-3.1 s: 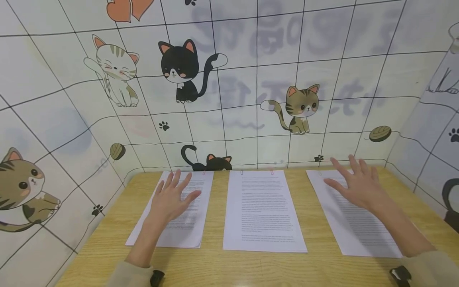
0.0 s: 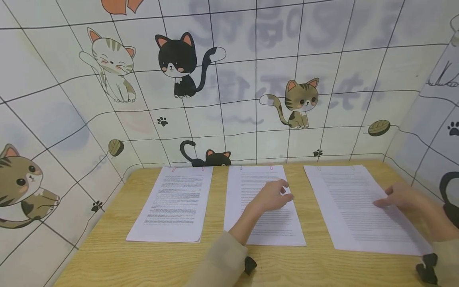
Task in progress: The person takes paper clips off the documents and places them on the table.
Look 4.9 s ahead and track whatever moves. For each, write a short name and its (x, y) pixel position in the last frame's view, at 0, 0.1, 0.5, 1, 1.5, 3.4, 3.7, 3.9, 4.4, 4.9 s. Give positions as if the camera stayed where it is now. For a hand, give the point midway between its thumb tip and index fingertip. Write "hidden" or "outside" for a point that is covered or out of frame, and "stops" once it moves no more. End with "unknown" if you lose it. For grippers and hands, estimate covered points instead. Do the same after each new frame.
stack of printed pages: hidden hidden hidden (352, 207) (351, 207) (340, 198) (331, 190) (323, 188) (303, 187) (282, 187)
yellow paper clip: hidden hidden hidden (315, 171) (314, 170) (296, 159) (293, 146) (287, 142) (273, 135) (255, 132)
yellow paper clip: hidden hidden hidden (349, 169) (350, 169) (331, 148) (330, 139) (325, 135) (313, 134) (301, 128)
left hand: (293, 192) (297, 193) (304, 198) (315, 202) (320, 203) (309, 199) (299, 192) (290, 188) (269, 183) (246, 187)

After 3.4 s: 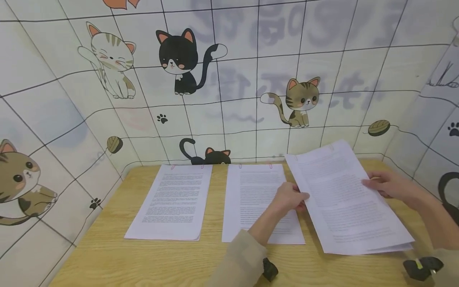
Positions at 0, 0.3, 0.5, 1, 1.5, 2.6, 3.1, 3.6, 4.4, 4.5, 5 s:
stack of printed pages: (340, 197) (331, 190) (323, 187) (304, 186) (283, 185) (267, 191) (267, 192) (264, 200) (263, 211) stops
yellow paper clip: (296, 158) (293, 145) (288, 141) (274, 134) (255, 131) (241, 136) (239, 138) (232, 149) (221, 168) (222, 169) (222, 172)
yellow paper clip: (332, 147) (330, 139) (326, 134) (314, 133) (302, 127) (289, 133) (290, 136) (283, 144) (272, 156) stops
left hand: (309, 198) (299, 191) (290, 187) (269, 182) (247, 186) (231, 194) (231, 193) (224, 170) (222, 167) (223, 168) (224, 170)

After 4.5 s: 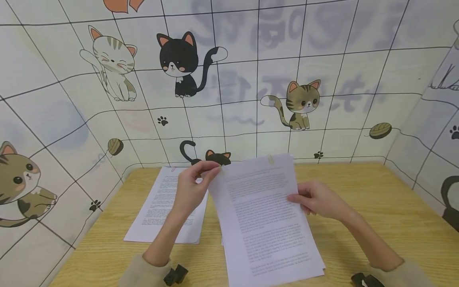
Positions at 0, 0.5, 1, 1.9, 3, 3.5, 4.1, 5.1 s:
stack of printed pages: (263, 214) (265, 214) (266, 213) (271, 206) stops
yellow paper clip: (222, 171) (221, 174) (213, 170) (216, 174) (216, 202) (216, 215) (216, 229) (213, 233)
yellow paper clip: (271, 159) (271, 162) (274, 159) (288, 147) stops
left hand: (222, 170) (223, 173) (214, 166) (218, 172) (219, 201) (219, 212) (218, 227) (217, 226)
right hand: (291, 202) (293, 202) (297, 200) (304, 193) stops

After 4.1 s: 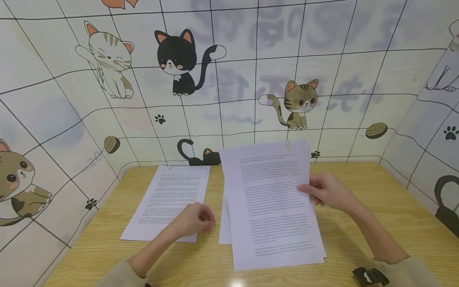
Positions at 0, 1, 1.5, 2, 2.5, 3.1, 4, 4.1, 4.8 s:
yellow paper clip: (288, 145) (287, 146) (285, 147) (285, 148) (284, 150) (280, 153) (275, 158) stops
left hand: (216, 225) (215, 225) (215, 207) (224, 195) (237, 184) (253, 171) (266, 152) (268, 152) (275, 157)

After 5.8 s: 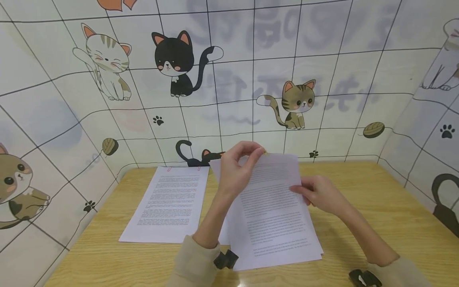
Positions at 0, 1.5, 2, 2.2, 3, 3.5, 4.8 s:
yellow paper clip: (265, 153) (234, 182) (225, 193) (221, 199) (210, 217) (207, 228) (207, 236)
left hand: (265, 151) (236, 180) (227, 192) (224, 197) (213, 215) (209, 224) (216, 207)

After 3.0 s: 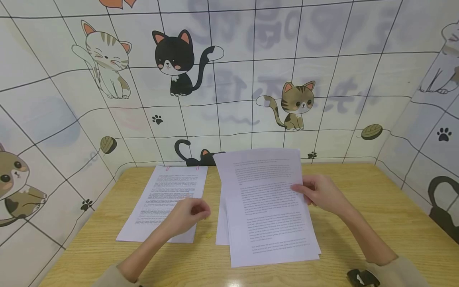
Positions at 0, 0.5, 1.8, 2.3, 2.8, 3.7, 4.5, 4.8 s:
stack of printed pages: (265, 204) (266, 204) (266, 204) (266, 201) (267, 197) (264, 192) (272, 181) (279, 177)
yellow paper clip: (209, 217) (206, 228) (205, 236) stops
left hand: (212, 215) (208, 224) (215, 207) (223, 193) (232, 190) (232, 188) (237, 184) (245, 183)
right hand: (295, 190) (295, 190) (296, 190) (297, 189) (297, 187) (296, 184) (305, 178) (312, 176)

